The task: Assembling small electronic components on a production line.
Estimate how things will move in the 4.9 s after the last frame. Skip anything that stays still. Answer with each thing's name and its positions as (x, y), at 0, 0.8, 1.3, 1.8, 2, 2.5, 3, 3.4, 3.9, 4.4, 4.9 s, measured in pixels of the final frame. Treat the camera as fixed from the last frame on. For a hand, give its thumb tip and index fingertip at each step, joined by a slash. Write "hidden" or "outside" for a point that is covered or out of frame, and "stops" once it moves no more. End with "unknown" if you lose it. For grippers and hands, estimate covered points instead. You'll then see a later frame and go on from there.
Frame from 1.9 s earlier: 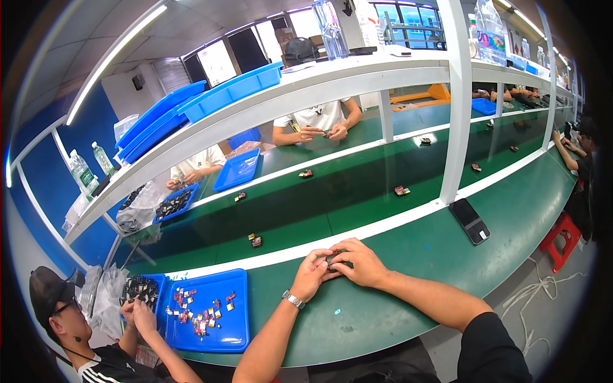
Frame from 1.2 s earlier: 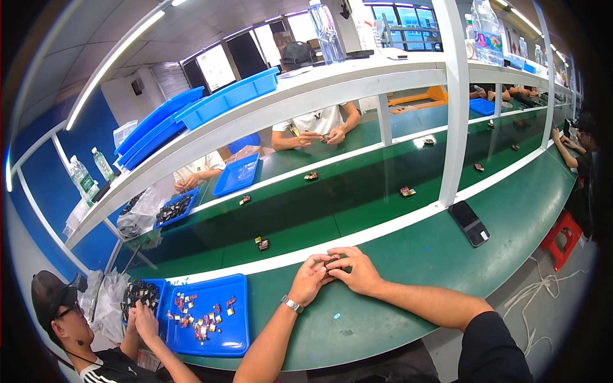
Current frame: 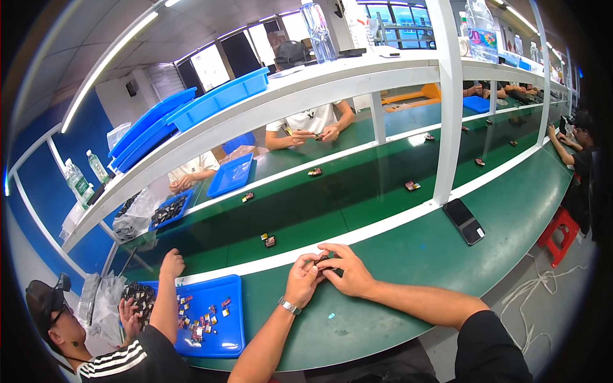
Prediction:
small black electronic module with red board: (320, 261) (324, 268) (324, 266) (323, 264) (327, 261) (325, 261) (347, 217) (366, 210) stops
small black electronic module with red board: (269, 241) (269, 241) (269, 241) (269, 241) (269, 241) (269, 241) (269, 241) (256, 248) (295, 284) (330, 262) (313, 268)
left hand: (318, 265)/(318, 257) (320, 265)/(323, 256) (320, 264)/(322, 254) (318, 265)/(321, 256) (321, 263)/(322, 256) (323, 267)/(322, 256) (309, 259)/(305, 248) (309, 259)/(306, 256) (312, 256)/(322, 260) (321, 265)/(326, 255) (323, 266)/(327, 254)
right hand: (326, 273)/(319, 266) (329, 267)/(328, 262) (331, 266)/(327, 262) (328, 266)/(328, 262) (329, 264)/(329, 255) (329, 263)/(330, 256) (346, 210)/(355, 205) (300, 237)/(317, 218) (343, 272)/(334, 254) (336, 269)/(330, 260) (335, 271)/(332, 267)

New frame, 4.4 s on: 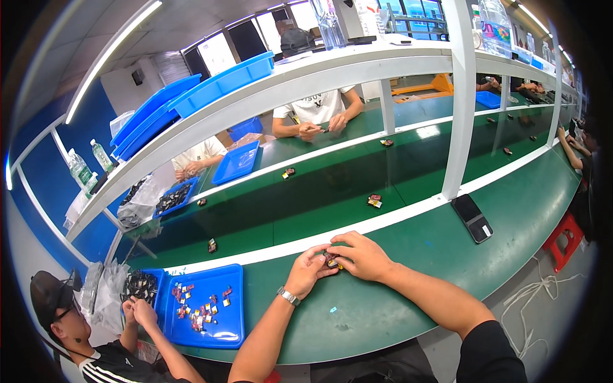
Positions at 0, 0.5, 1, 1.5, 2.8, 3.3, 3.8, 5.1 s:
small black electronic module with red board: (331, 259) (319, 262) (313, 263) (327, 260) stops
right hand: (339, 261)/(333, 252) (338, 264)/(336, 259) (339, 266)/(337, 264) (337, 263)/(335, 259) (335, 264)/(330, 258) (335, 266)/(330, 260) (336, 264)/(327, 257) (339, 262)/(336, 256)

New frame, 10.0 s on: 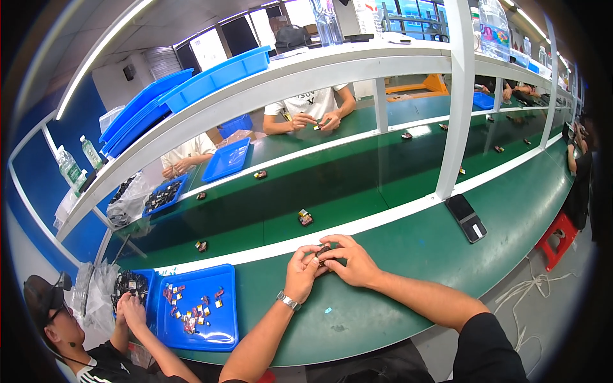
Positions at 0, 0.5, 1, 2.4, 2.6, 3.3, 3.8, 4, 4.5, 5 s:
small black electronic module with red board: (323, 253) (324, 260) (323, 259) (336, 271) (337, 266) (331, 274) (336, 268) (338, 267) (374, 199) (427, 184)
small black electronic module with red board: (305, 217) (305, 217) (305, 217) (305, 217) (305, 217) (305, 217) (305, 217) (305, 217) (305, 217) (356, 208)
right hand: (328, 264)/(321, 258) (331, 258)/(330, 253) (329, 260)/(330, 254) (330, 262)/(329, 256) (330, 258)/(329, 252) (330, 262)/(330, 255) (329, 259)/(329, 251) (328, 259)/(328, 251) (380, 186)/(383, 185) (361, 206)/(374, 191)

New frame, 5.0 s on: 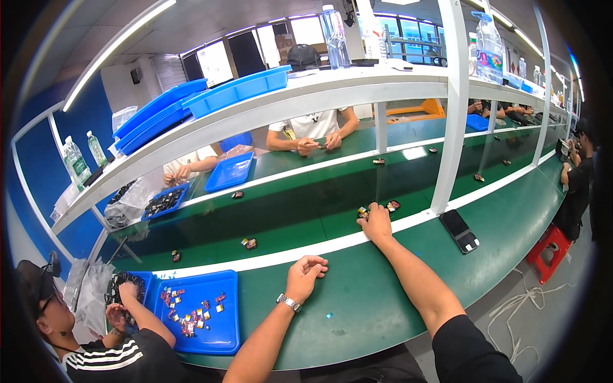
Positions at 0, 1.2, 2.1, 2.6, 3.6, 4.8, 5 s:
small black electronic module with red board: (364, 214) (338, 265) (337, 266) (337, 264) (337, 257) (333, 262) (334, 263)
right hand: (359, 221)/(372, 208) (334, 276)/(332, 272) (332, 274)/(330, 271) (329, 274)/(326, 269) (328, 274)/(323, 268) (332, 271)/(331, 265) (332, 272)/(332, 267)

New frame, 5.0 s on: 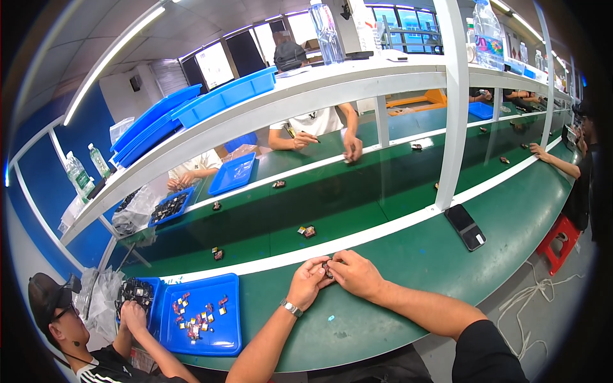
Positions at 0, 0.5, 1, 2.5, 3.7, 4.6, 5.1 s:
small black electronic module with red board: (328, 268) (328, 271) (333, 274) (371, 202) (394, 205) stops
small black electronic module with red board: (307, 232) (307, 232) (307, 232) (307, 232) (324, 268) (321, 271) (341, 264)
right hand: (334, 272)/(334, 267) (332, 271)/(333, 267) (336, 268)/(336, 266) (370, 209)/(371, 197) (332, 272)/(331, 258) (335, 274)/(331, 271) (333, 277)/(332, 273)

